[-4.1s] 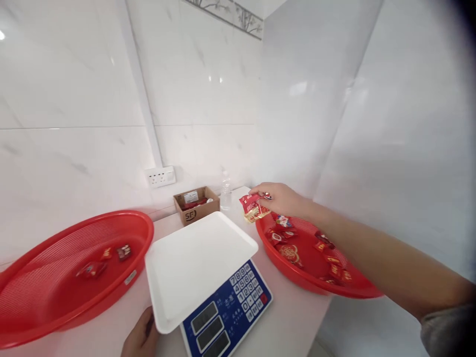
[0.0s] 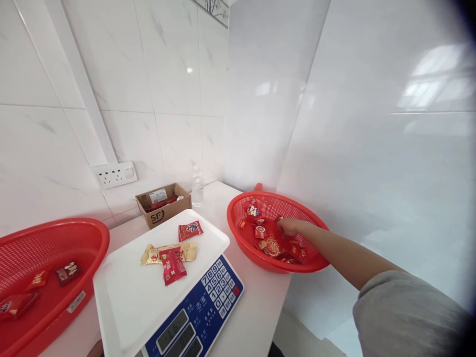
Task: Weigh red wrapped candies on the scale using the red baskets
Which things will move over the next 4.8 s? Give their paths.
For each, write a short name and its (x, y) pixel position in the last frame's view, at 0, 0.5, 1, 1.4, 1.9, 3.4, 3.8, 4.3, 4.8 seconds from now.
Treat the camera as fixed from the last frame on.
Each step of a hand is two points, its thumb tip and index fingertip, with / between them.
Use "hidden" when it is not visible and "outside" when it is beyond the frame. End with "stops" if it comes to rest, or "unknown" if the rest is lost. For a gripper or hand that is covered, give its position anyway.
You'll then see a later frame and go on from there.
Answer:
small red and orange candy: hidden hidden hidden hidden (264, 221) (192, 261) stops
right hand: (277, 234)/(277, 232) (276, 236)/(277, 235) (266, 235)/(270, 236) (262, 240)/(266, 241) (260, 217)/(267, 220) (167, 238)/(160, 224) (185, 248)/(177, 235) (174, 244)/(178, 239) (161, 269)/(159, 244)

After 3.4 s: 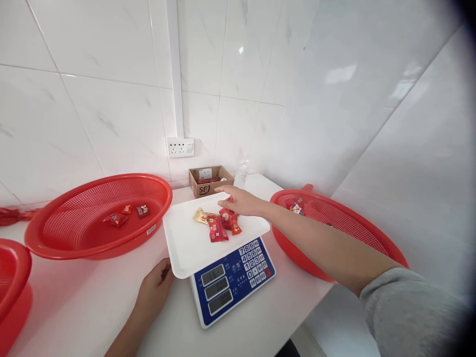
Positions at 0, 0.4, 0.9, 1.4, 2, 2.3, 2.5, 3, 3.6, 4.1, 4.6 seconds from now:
small red wrapped candy: (225, 214) (225, 214) (215, 209) stops
left hand: (176, 267)/(179, 262) (175, 267)/(180, 262) (174, 268)/(179, 263) (175, 267)/(180, 262) (176, 267)/(180, 263) (176, 268)/(180, 262) (176, 267)/(180, 261) (177, 265)/(180, 257) (145, 256)/(140, 261) (228, 218)/(221, 209) (226, 231)/(217, 213)
right hand: (219, 203)/(213, 191) (228, 217)/(221, 205) (218, 212)/(221, 210) (211, 225)/(208, 208) (211, 217)/(209, 206) (214, 181)/(209, 171) (224, 174)/(218, 161) (224, 217)/(220, 217) (238, 199)/(226, 194) (240, 204)/(227, 195) (235, 202)/(223, 197)

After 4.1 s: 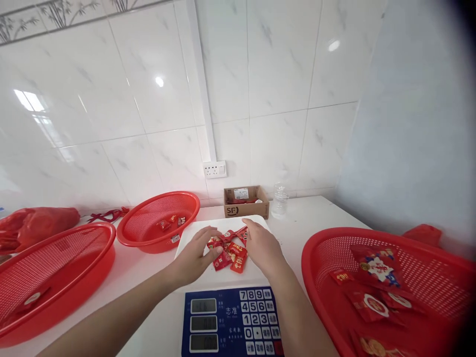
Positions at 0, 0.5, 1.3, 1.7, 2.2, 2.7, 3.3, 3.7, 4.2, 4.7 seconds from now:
red plastic basket with a sticker: (159, 222) (159, 222) (159, 222) (159, 222) (159, 222) (159, 222) (159, 222) (158, 226) (129, 228) (72, 231)
large red candy packet: (221, 259) (215, 263) (206, 262) (201, 262) stops
red candy packet with black and white logo: (242, 235) (233, 240) (227, 241) stops
left hand: (221, 246)/(223, 235) (221, 260)/(223, 238) (240, 269)/(243, 241) (227, 255)/(230, 231) (164, 242)/(166, 231) (142, 251)/(142, 242) (126, 252)/(123, 238) (128, 252)/(124, 243) (118, 250)/(111, 254) unknown
right hand: (250, 234)/(240, 220) (242, 230)/(234, 221) (241, 219)/(239, 206) (237, 221)/(234, 211) (234, 221)/(232, 211) (230, 224)/(229, 214) (228, 225)/(227, 217) (228, 226)/(227, 217) (230, 225)/(227, 218) (226, 228)/(223, 221)

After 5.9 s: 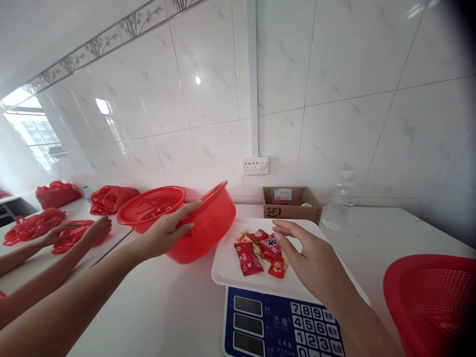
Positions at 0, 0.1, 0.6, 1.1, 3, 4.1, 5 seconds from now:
red plastic basket: (202, 226) (203, 221) (194, 217) (177, 223) (196, 213) stops
left hand: (190, 220)/(198, 201) (192, 219)/(198, 203) (192, 224)/(195, 215) (192, 244)/(195, 234) (173, 239)/(171, 236) (112, 237)/(112, 232) (219, 236)/(220, 221)

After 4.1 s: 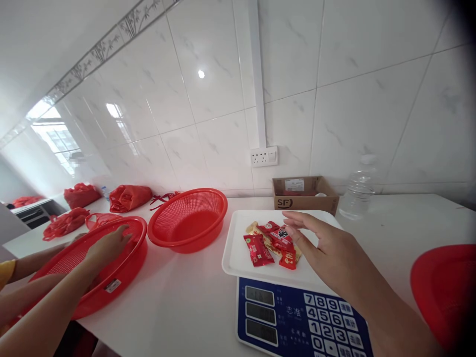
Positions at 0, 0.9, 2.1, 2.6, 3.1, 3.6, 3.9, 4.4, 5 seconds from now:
large red candy packet: (258, 249) (258, 249) (242, 205) (211, 210) hidden hidden hidden hidden hidden
long gold wrapped candy: (266, 241) (266, 241) (266, 241) (266, 241) (256, 230) (263, 222) (267, 217) (281, 216) (275, 221)
red candy packet with black and white logo: (283, 235) (283, 235) (283, 235) (283, 235) (292, 242) (283, 224) (272, 197) (267, 206) (284, 232)
small red and orange candy: (289, 259) (289, 259) (289, 259) (289, 259) (289, 259) (273, 222) (265, 201) (266, 215) (267, 240)
small red wrapped candy: (270, 227) (270, 227) (248, 204) hidden hidden hidden hidden hidden hidden
left hand: (130, 232)/(129, 228) (228, 229)/(229, 214) (245, 207)/(244, 202) (216, 197)/(211, 189) (309, 267)/(307, 231) (291, 223)/(293, 225) (274, 198)/(275, 201) (267, 188)/(275, 194) (281, 205)/(282, 220)
right hand: (287, 224)/(282, 214) (293, 224)/(283, 212) (298, 221)/(286, 210) (300, 219)/(289, 209) (304, 217)/(295, 206) (303, 215)/(292, 206) (302, 215)/(292, 206) (280, 229)/(283, 201) (275, 231)/(271, 214)

